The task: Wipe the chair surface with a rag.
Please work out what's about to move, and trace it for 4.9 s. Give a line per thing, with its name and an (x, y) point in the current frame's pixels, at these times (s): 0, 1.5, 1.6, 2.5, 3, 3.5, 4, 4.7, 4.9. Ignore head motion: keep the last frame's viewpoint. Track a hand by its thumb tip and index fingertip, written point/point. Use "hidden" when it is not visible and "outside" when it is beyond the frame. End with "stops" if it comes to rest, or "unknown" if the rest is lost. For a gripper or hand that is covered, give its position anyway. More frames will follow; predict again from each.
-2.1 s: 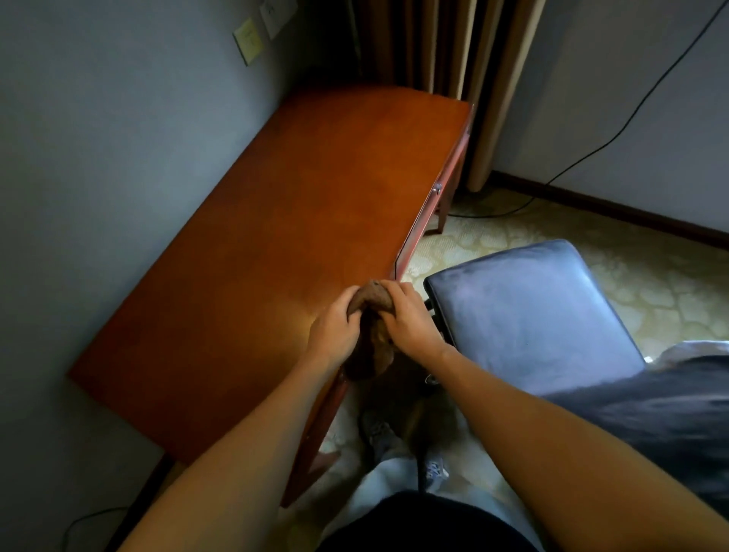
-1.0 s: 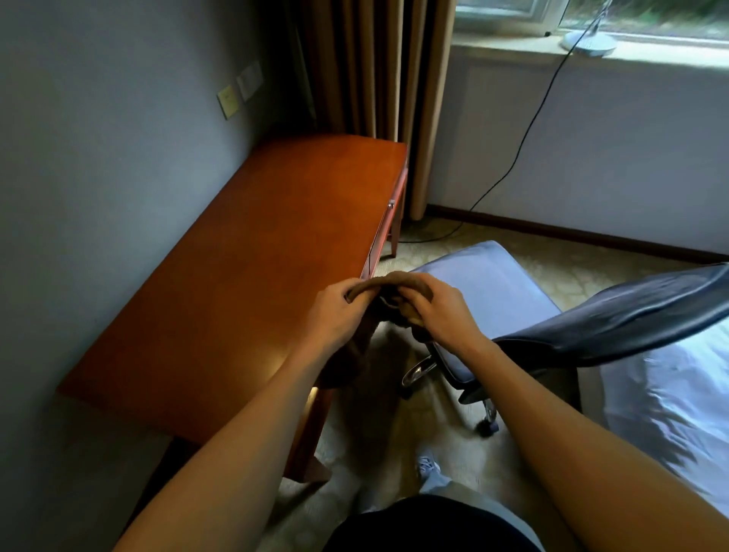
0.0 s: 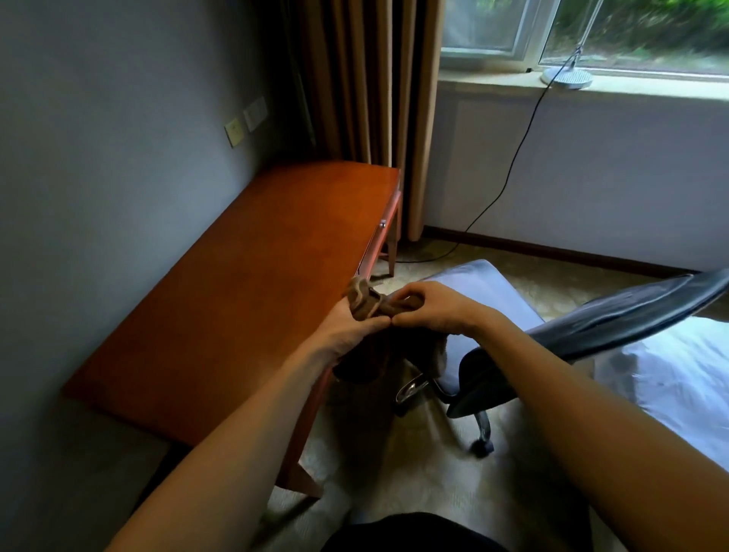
brown rag: (385, 330) (392, 291) (393, 290) (404, 334) (409, 328) (421, 326) (403, 324) stops
left hand: (395, 320)/(375, 309) (374, 279)/(390, 300) (374, 278)/(395, 286) (409, 296)/(406, 279) (396, 289)/(406, 297) (404, 281)/(419, 291) (407, 286)/(419, 282) (409, 297)/(400, 285) (393, 286)/(386, 286)
right hand: (393, 319)/(391, 305) (404, 220)/(388, 218) (407, 215)/(392, 215) (431, 285)/(407, 308) (427, 275)/(425, 271) (430, 265)/(428, 251) (429, 289)/(418, 313) (426, 271)/(429, 267) (444, 270)/(445, 259)

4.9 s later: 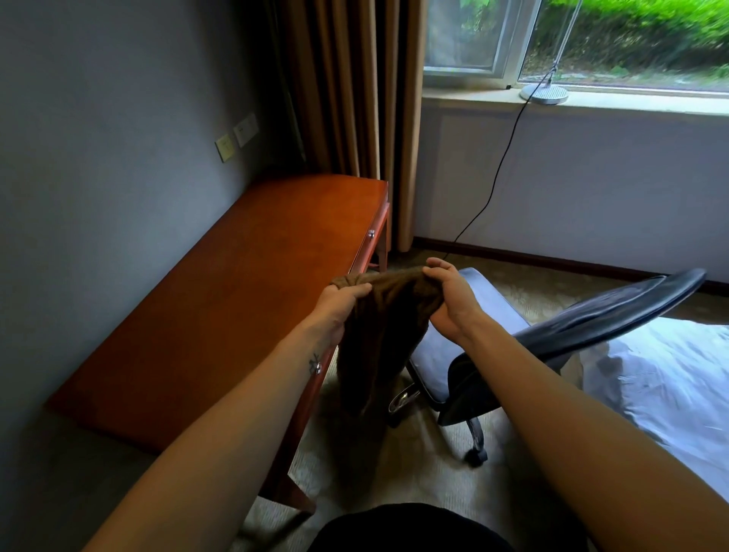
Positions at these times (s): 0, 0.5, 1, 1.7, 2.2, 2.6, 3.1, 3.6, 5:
brown rag: (384, 328) (381, 331) (382, 344) (386, 333) (397, 346) (393, 335) (397, 322) (410, 311) (480, 343)
left hand: (373, 290)/(368, 290) (332, 283)/(331, 287) (344, 297)/(330, 268) (318, 297)/(324, 303) (378, 305)/(378, 318) (386, 297)/(393, 309) (369, 282)/(378, 297) (404, 322)/(402, 308) (458, 303)/(449, 287)
right hand: (422, 273)/(422, 263) (437, 284)/(433, 272) (413, 313)/(416, 300) (440, 281)/(437, 292) (400, 295)/(398, 303) (393, 294)/(389, 314) (408, 278)/(398, 288) (430, 238)/(412, 248) (511, 317)/(515, 293)

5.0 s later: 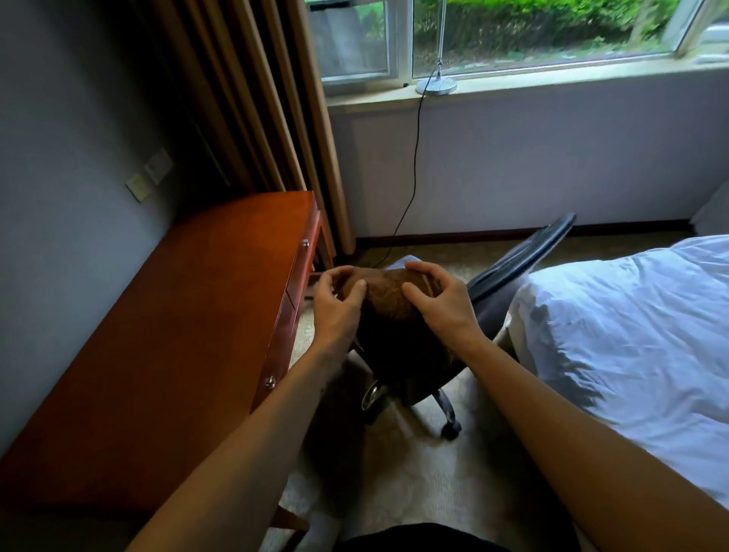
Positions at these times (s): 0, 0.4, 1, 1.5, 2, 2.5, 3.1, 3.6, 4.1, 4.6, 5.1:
brown rag: (387, 313) (475, 317) (494, 308) (540, 303) (525, 312) (532, 272) (466, 246) (439, 265) (426, 302) (425, 322) (419, 320)
black office chair: (473, 313) (473, 313) (473, 313) (473, 313) (473, 313) (473, 313) (473, 313) (473, 313) (473, 313) (463, 281) (464, 281)
left hand: (362, 283)/(353, 270) (442, 294)/(440, 281) (471, 301)/(463, 291) (516, 297)/(512, 283) (502, 296)/(498, 283) (511, 259)/(510, 249) (457, 251)/(440, 235) (434, 274)/(420, 258) (414, 304)/(402, 288) (414, 319)/(400, 309) (422, 321)/(406, 320)
right hand: (405, 283)/(405, 262) (490, 303)/(480, 283) (522, 308)/(510, 289) (569, 313)/(556, 294) (553, 302)/(541, 286) (560, 260)/(554, 246) (488, 241)/(480, 231) (458, 264)/(447, 256) (432, 298)/(423, 289) (433, 315)/(424, 304) (430, 324)/(420, 313)

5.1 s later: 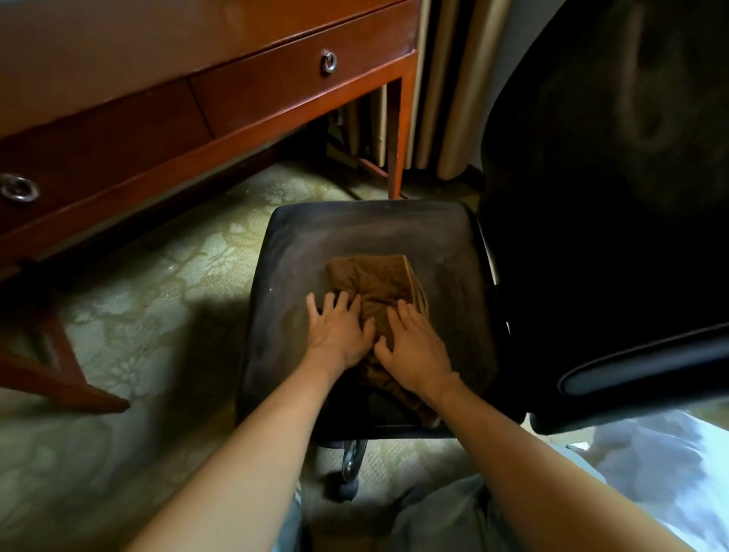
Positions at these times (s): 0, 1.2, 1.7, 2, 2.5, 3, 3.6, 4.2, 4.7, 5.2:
brown rag: (374, 313) (384, 356) (382, 366) (383, 370) (385, 378) (385, 382) (382, 389) (381, 374) (384, 351) (383, 335)
black office chair: (473, 302) (468, 312) (469, 322) (468, 324) (485, 336) (481, 336) (473, 327) (459, 319) (446, 310) (464, 307)
left hand: (372, 318)/(357, 295) (393, 375)/(366, 361) (392, 384)/(361, 361) (391, 392)/(361, 369) (395, 399)/(361, 378) (395, 404)/(362, 379) (357, 364)/(338, 347) (354, 318)/(349, 292) (356, 287)/(354, 252) (367, 303)/(363, 284)
right hand: (380, 337)/(391, 305) (405, 391)/(398, 349) (402, 398)/(396, 355) (401, 403)/(395, 362) (404, 414)/(396, 369) (410, 420)/(396, 373) (383, 376)/(382, 347) (361, 337)/(377, 295) (358, 296)/(365, 261) (372, 336)/(388, 302)

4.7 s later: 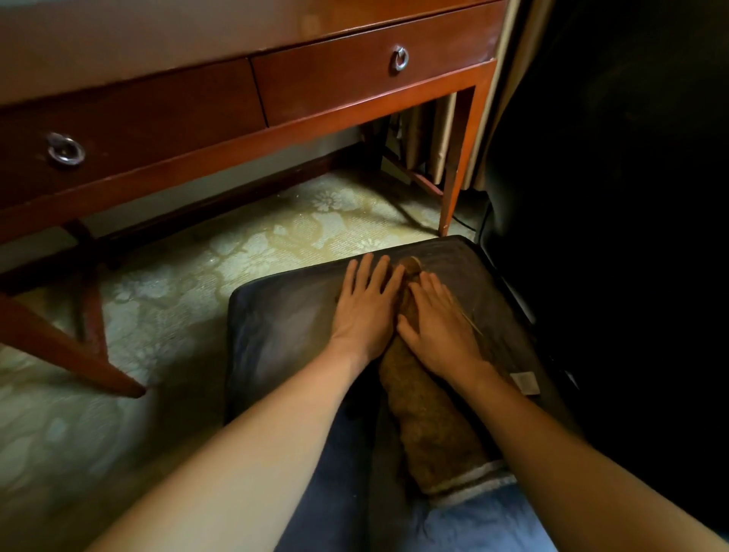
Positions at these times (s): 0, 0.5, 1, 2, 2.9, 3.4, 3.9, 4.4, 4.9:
brown rag: (419, 385) (422, 365) (432, 304) (432, 271) (427, 275) (423, 345) (417, 457) outside outside
black office chair: (501, 347) (528, 347) (528, 342) (525, 334) (528, 333) (533, 362) (532, 380) (537, 410) (555, 471)
left hand: (396, 302)/(399, 261) (408, 323)/(405, 300) (405, 267)/(393, 250) (429, 265)/(429, 242) (420, 268)/(422, 255) (412, 338)/(416, 321) (397, 457)/(402, 425) outside/(379, 526) outside
right hand: (398, 313)/(411, 274) (409, 363)/(433, 326) (443, 282)/(435, 261) (443, 264)/(447, 244) (442, 273)/(441, 255) (434, 356)/(439, 324) (426, 486)/(428, 437) outside/(406, 545) outside

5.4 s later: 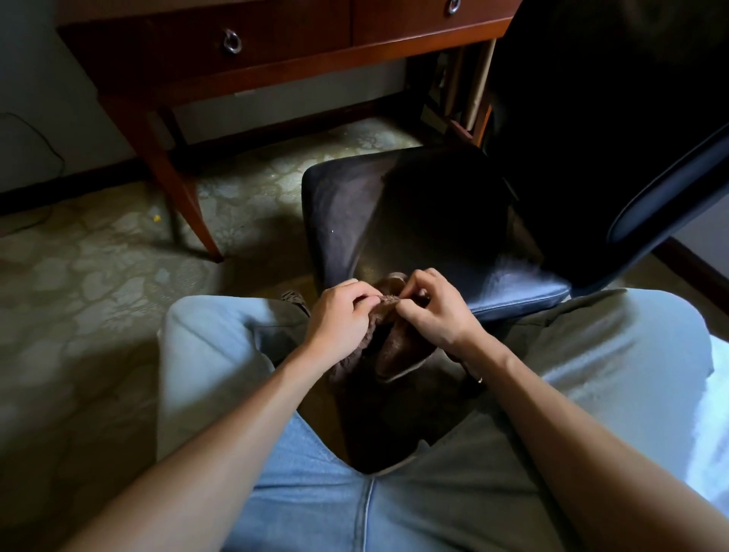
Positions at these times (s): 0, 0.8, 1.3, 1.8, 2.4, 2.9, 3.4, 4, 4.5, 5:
brown rag: (385, 332) (375, 323) (377, 300) (377, 316) (369, 299) (369, 289) (368, 279) (365, 250) (363, 221) (362, 195)
black office chair: (496, 216) (496, 216) (496, 216) (496, 216) (496, 216) (482, 207) (484, 204) (475, 199) (472, 202) (465, 197)
left hand: (373, 294)/(382, 299) (369, 273)/(369, 293) (379, 251)/(354, 267) (380, 251)/(348, 279) (367, 263)/(356, 258) (359, 294)/(364, 277) (355, 280)/(361, 260) (354, 239)/(358, 222) (353, 207)/(357, 192) (355, 179)/(357, 165)
right hand: (396, 305)/(404, 303) (382, 303)/(383, 280) (407, 275)/(398, 272) (403, 281)/(403, 292) (406, 267)/(417, 250) (369, 293)/(378, 271) (367, 278)/(376, 254) (364, 238)/(373, 222) (364, 209)/(370, 193) (364, 180)/(368, 166)

